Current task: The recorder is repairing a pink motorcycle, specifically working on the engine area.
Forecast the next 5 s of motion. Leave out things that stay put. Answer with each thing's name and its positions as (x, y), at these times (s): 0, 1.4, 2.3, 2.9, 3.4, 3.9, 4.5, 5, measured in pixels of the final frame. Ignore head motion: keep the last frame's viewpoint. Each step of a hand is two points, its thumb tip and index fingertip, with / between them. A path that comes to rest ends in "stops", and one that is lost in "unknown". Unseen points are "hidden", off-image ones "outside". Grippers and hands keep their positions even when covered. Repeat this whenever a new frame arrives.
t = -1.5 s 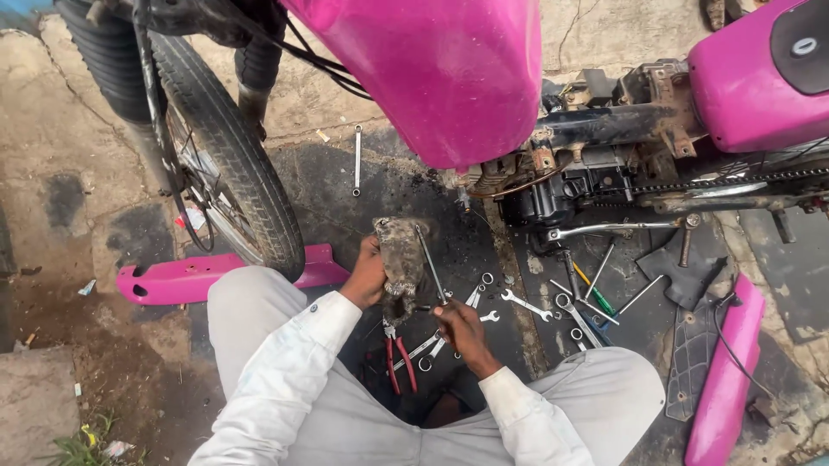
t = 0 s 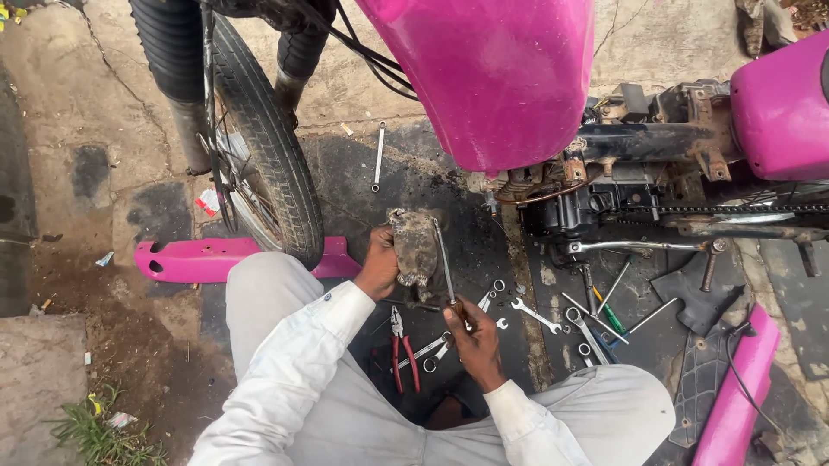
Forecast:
orange-handled screwdriver: (452, 295) (452, 293) (453, 284) (454, 284) (452, 290) (446, 296) (436, 303) (459, 294)
grimy grey-brown rag: (414, 249) (413, 247) (408, 242) (411, 242) (415, 248) (405, 245) (393, 239) (405, 261)
left hand: (421, 241)/(424, 237) (415, 239)/(419, 230) (406, 224)/(412, 222) (417, 234)/(422, 232) (418, 239)/(421, 237) (406, 238)/(403, 245) (401, 225)/(405, 223) (422, 257)/(420, 246)
right hand: (447, 313)/(448, 296) (452, 320)/(455, 299) (459, 312)/(469, 293) (457, 312)/(467, 292) (449, 317)/(461, 294) (441, 323)/(452, 295) (441, 335)/(446, 306) (443, 327)/(459, 300)

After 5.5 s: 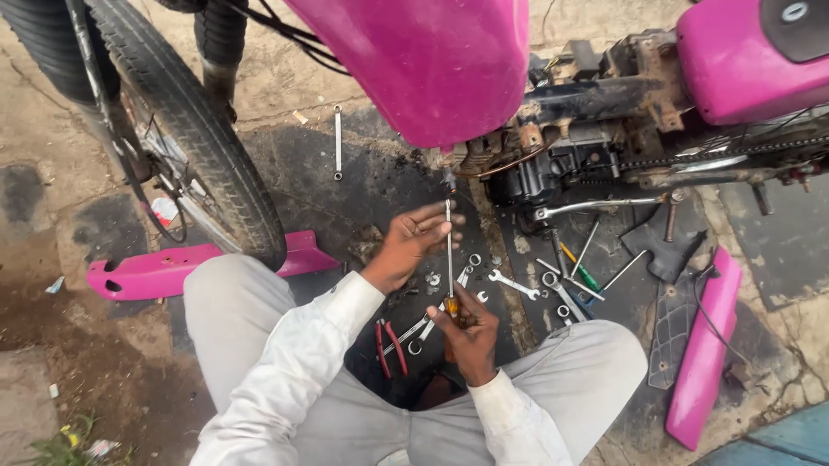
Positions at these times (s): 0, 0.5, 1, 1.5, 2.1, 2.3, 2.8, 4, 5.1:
orange-handled screwdriver: (451, 278) (463, 275) (469, 277) (472, 277) (464, 279) (460, 280) (471, 287) stops
left hand: (445, 222)/(455, 204) (463, 216)/(464, 195) (463, 207)/(460, 198) (452, 184)/(454, 187) (448, 183)/(455, 188) (452, 184)/(455, 190) (455, 193)/(462, 196) (439, 195)/(460, 194) (464, 196)/(465, 211)
right hand: (433, 311)/(449, 281) (447, 310)/(466, 284) (472, 311)/(471, 285) (463, 317)/(487, 292) (479, 316)/(465, 299) (475, 318)/(464, 293) (489, 322)/(472, 297) (479, 323)/(469, 301) (474, 323)/(470, 304)

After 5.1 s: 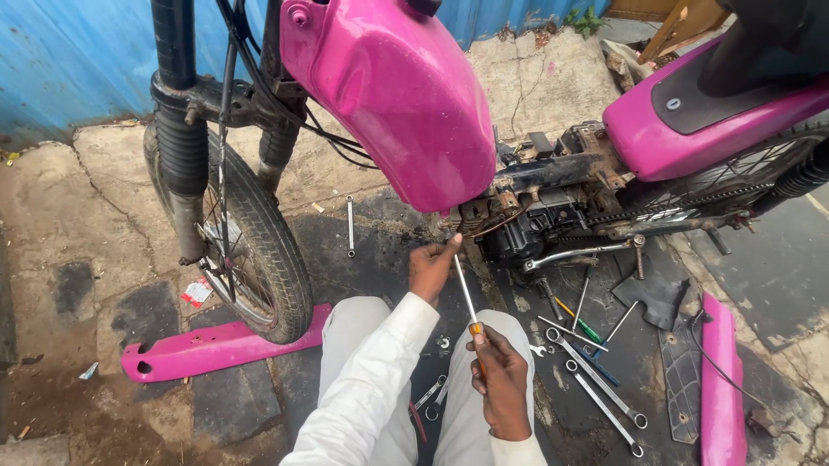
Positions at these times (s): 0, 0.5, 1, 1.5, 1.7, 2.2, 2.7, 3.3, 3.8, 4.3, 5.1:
left hand: (456, 239)/(459, 253) (444, 239)/(457, 251) (438, 248)/(459, 247) (436, 252)/(451, 251) (439, 251)/(453, 250) (446, 251)/(456, 250) (460, 285)/(472, 284) (469, 299)/(479, 297) (468, 296)/(476, 293) (469, 294)/(479, 294) (461, 287)/(472, 287)
right hand: (479, 338)/(474, 328) (491, 337)/(473, 325) (476, 339)/(468, 325) (493, 351)/(477, 328) (495, 345)/(478, 330) (489, 350)/(482, 334) (495, 336)/(484, 325) (473, 329)/(485, 306) (513, 359)/(486, 356) (490, 362)/(493, 344) (497, 365)/(484, 357)

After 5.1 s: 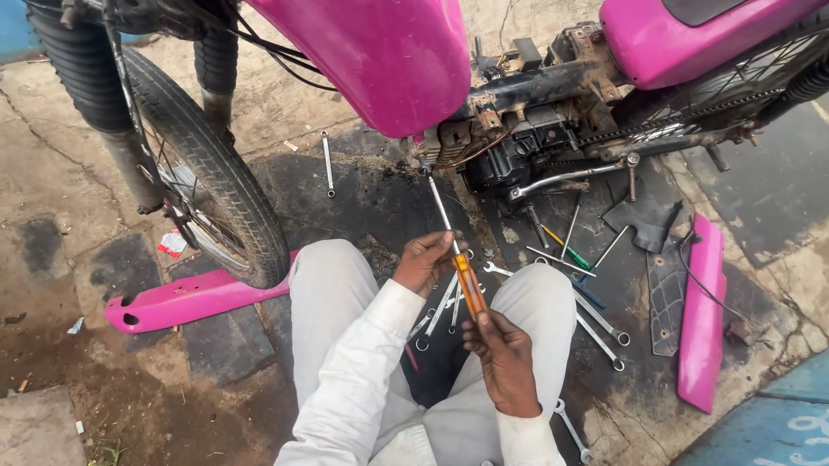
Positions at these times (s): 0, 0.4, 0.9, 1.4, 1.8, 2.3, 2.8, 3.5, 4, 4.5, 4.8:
right hand: (484, 317)/(471, 309) (467, 321)/(480, 301) (473, 326)/(482, 302) (470, 328)/(480, 304) (497, 318)/(471, 317) (475, 323)/(482, 304) (469, 327)/(481, 310) (489, 327)/(474, 321) (478, 327)/(493, 309) (499, 312)/(477, 310) (480, 315)/(478, 299)

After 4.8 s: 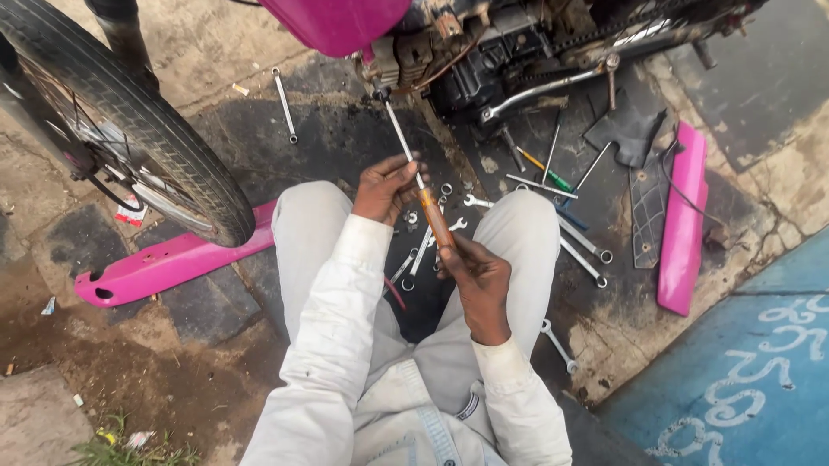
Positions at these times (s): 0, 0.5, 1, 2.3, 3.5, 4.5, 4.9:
grimy grey-brown rag: hidden hidden hidden (356, 216) (393, 195) (383, 218) (383, 216)
left hand: (411, 166)/(416, 156) (414, 171)/(418, 161) (419, 175)/(422, 166) (387, 239)/(379, 231) (389, 181)/(395, 187) (434, 214)/(426, 215) (389, 203)/(377, 198)
right hand: (446, 251)/(444, 235) (441, 255)/(454, 233) (477, 254)/(461, 231) (487, 190)/(427, 185) (463, 191)/(413, 190) (452, 190)/(414, 207) (453, 197)/(407, 211)

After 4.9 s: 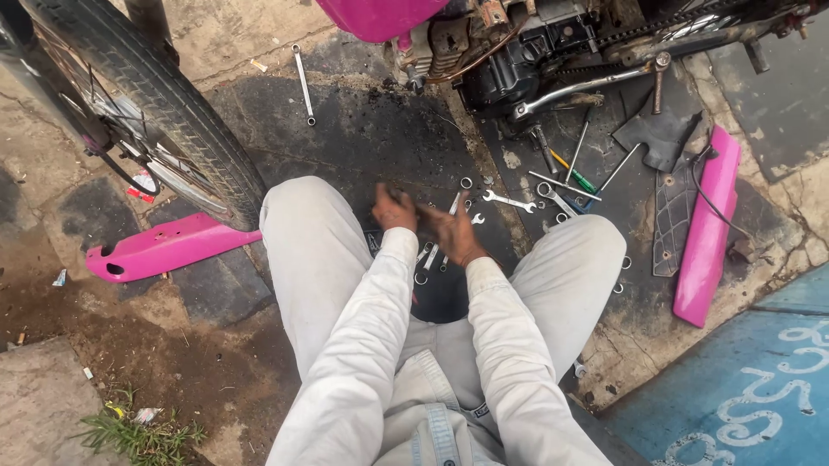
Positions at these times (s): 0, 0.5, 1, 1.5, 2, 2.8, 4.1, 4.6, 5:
orange-handled screwdriver: hidden (469, 234) (446, 216) (408, 193) (414, 241) (436, 207) (446, 196) (442, 201) (444, 205)
grimy grey-brown rag: (396, 207) (378, 189) (390, 200) (386, 202) (372, 193) (356, 214) stops
left hand: (403, 194)/(392, 188) (379, 181)/(374, 185) (385, 191)/(381, 186) (402, 202)/(403, 195) (366, 191)/(364, 183) (430, 191)/(427, 156) (444, 190)/(452, 177) (438, 194)/(447, 184) (435, 214)/(448, 208)
right hand: (470, 190)/(421, 202) (466, 251)/(475, 238) (440, 225)/(453, 218) (414, 224)/(413, 201) (432, 266)/(431, 249) (451, 248)/(446, 229) (446, 231)/(458, 212) (491, 269)/(462, 267) (484, 281)/(464, 279)

